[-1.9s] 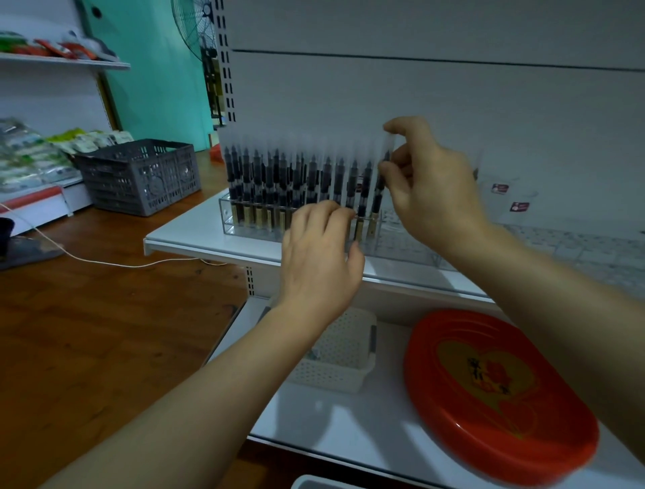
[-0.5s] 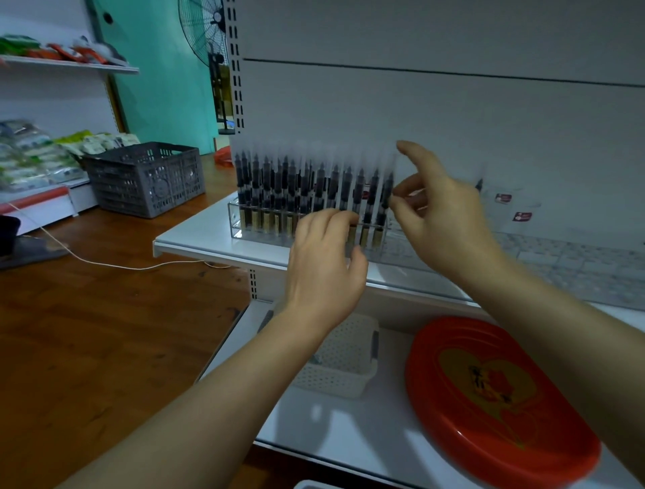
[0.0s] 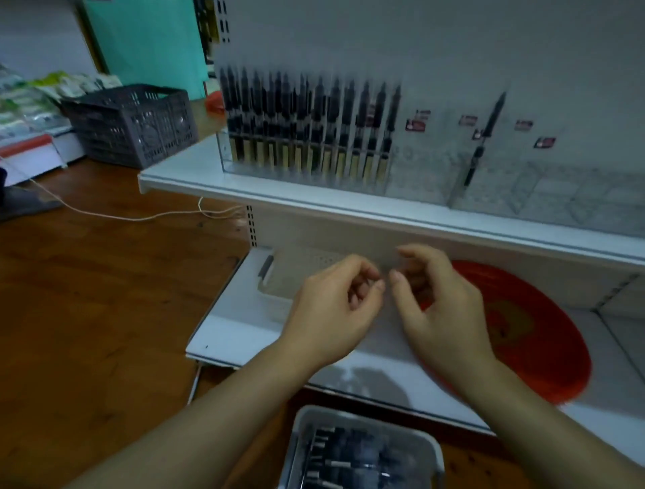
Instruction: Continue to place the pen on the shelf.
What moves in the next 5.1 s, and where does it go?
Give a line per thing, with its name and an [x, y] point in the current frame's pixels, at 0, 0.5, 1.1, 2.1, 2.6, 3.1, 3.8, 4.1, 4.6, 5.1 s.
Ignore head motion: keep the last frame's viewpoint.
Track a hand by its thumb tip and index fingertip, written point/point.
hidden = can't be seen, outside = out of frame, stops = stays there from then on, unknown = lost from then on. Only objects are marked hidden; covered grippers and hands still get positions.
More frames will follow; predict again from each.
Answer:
black pen with clear cap: hidden hidden hidden [374, 353] [395, 255] [470, 65] [407, 122] stops
left hand: [382, 282]/[379, 280] [347, 457]/[344, 439] [340, 486]/[347, 465] [371, 353]/[380, 365] [386, 258]/[392, 277] [386, 166]/[383, 147] [377, 175]/[376, 151] [396, 175]/[385, 151] [370, 339]/[364, 336] [358, 473]/[358, 438]
right hand: [394, 275]/[397, 250] [377, 451]/[367, 425] [377, 485]/[373, 477] [384, 324]/[387, 310] [404, 232]/[410, 199] [501, 27]/outside [419, 90]/[421, 53] [429, 98]/[442, 50] [377, 339]/[375, 323] [368, 471]/[359, 438]

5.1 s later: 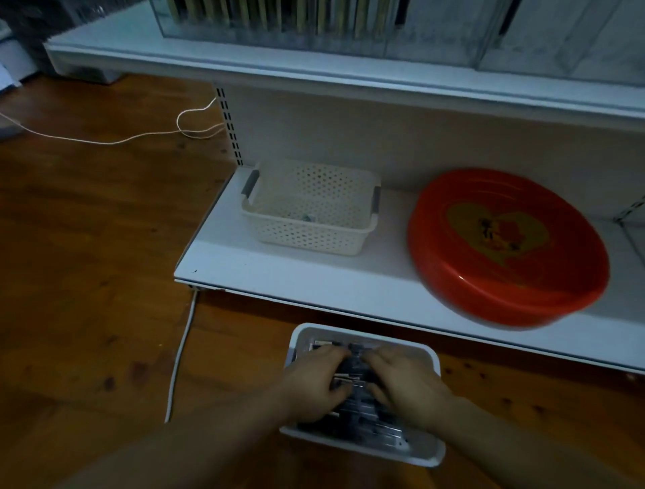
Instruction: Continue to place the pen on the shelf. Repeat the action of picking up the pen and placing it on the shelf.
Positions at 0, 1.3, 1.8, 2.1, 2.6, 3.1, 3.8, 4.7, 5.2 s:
black pen with clear cap and gold end: hidden [370, 287] [394, 251] [395, 226] [473, 33] outside outside stops
left hand: [355, 379]/[355, 349] [366, 307]/[358, 301] [380, 267]/[391, 278] [391, 248]/[384, 258] [418, 72]/[421, 52] [365, 10]/outside [357, 28]/outside [355, 273]/[349, 253] [347, 374]/[345, 359]
right hand: [365, 376]/[357, 349] [388, 266]/[392, 248] [414, 205]/[411, 185] [415, 188]/[418, 149] outside outside outside [364, 271]/[361, 249] [371, 377]/[366, 359]

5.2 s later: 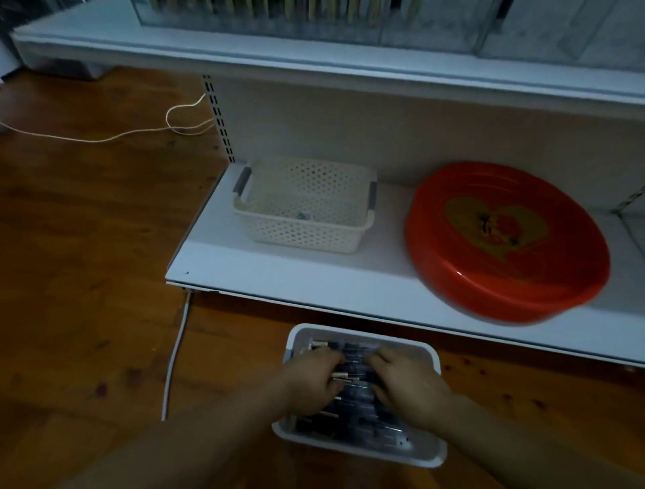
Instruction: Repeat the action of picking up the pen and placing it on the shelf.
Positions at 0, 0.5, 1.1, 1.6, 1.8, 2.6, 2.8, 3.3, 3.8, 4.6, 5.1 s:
black pen with clear cap: hidden hidden [380, 301] [404, 203] [415, 153] outside outside outside outside stops
left hand: [345, 376]/[344, 360] [335, 380]/[339, 370] [355, 324]/[354, 328] [386, 242]/[380, 248] [396, 195]/[401, 203] outside [416, 4]/outside outside outside [362, 326]/[361, 310] [345, 389]/[345, 382]
right hand: [370, 378]/[365, 360] [382, 384]/[373, 371] [384, 298]/[388, 278] [432, 167]/[443, 117] [466, 81]/[475, 25] outside outside outside outside [381, 337]/[372, 313] [365, 420]/[366, 398]

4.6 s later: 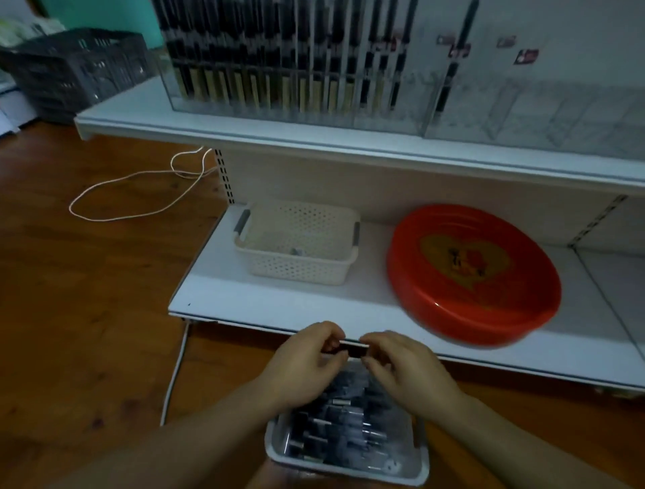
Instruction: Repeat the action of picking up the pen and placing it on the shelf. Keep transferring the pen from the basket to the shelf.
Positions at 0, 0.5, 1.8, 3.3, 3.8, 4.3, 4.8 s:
black pen with clear cap and gold end: hidden hidden [370, 304] outside [428, 36] [420, 62] [420, 62]
left hand: [348, 350]/[347, 336] [335, 413]/[334, 408] [348, 338]/[354, 332] [393, 109]/[387, 67] [374, 122]/[383, 77] [385, 113]/[387, 69] [356, 246]/[356, 239]
right hand: [364, 359]/[357, 339] [354, 444]/[354, 423] [387, 274]/[387, 268] outside outside outside [378, 224]/[376, 210]

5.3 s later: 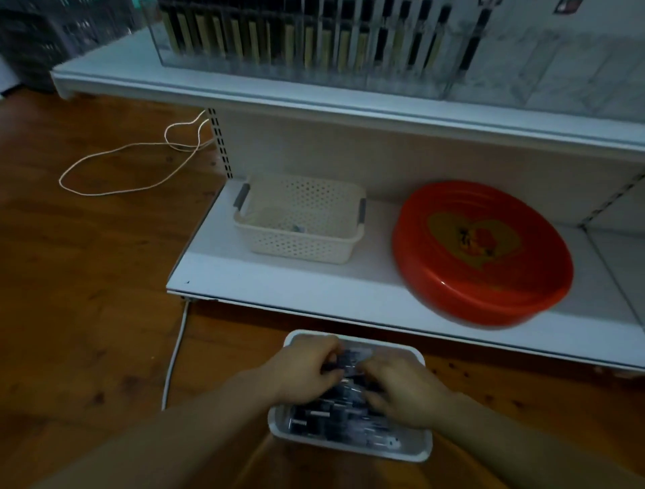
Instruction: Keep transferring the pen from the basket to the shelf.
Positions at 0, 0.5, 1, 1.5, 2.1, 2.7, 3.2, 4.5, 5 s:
black pen with clear cap and gold end: hidden hidden [362, 337] [375, 270] [432, 123] outside [397, 5] [391, 17] [391, 17]
left hand: [343, 368]/[343, 353] [331, 408]/[337, 397] [348, 361]/[343, 372] [356, 294]/[359, 312] [396, 151]/[399, 167] [359, 64]/[355, 20] [349, 77]/[352, 27] [348, 377]/[340, 368] [337, 392]/[342, 373]
right hand: [364, 388]/[362, 375] [376, 414]/[367, 409] [377, 312]/[377, 294] [383, 248]/[391, 229] [471, 36]/outside outside outside [376, 392]/[378, 386] [380, 397]/[378, 392]

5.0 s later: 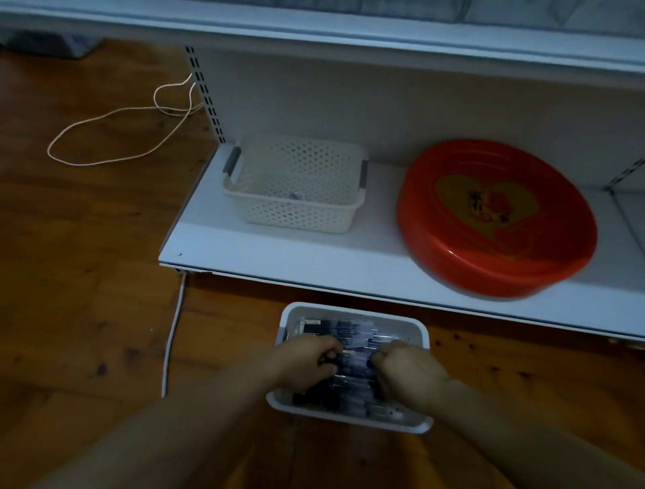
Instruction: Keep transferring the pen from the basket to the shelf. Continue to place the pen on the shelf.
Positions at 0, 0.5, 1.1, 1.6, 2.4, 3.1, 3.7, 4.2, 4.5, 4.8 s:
black pen with clear cap and gold end: hidden [368, 314] [395, 194] [425, 76] outside outside outside hidden hidden hidden
left hand: [337, 364]/[342, 346] [357, 318]/[361, 326] [402, 216]/[404, 225] [417, 98]/[426, 115] [361, 4]/outside outside [359, 295]/[354, 288] [343, 371]/[347, 347] [336, 368]/[343, 345] [326, 362]/[337, 348]
right hand: [381, 369]/[379, 363] [384, 274]/[381, 259] [422, 157]/[431, 123] outside outside outside [372, 315]/[370, 301] [381, 370]/[377, 356] [391, 361]/[385, 357] [364, 371]/[364, 367]

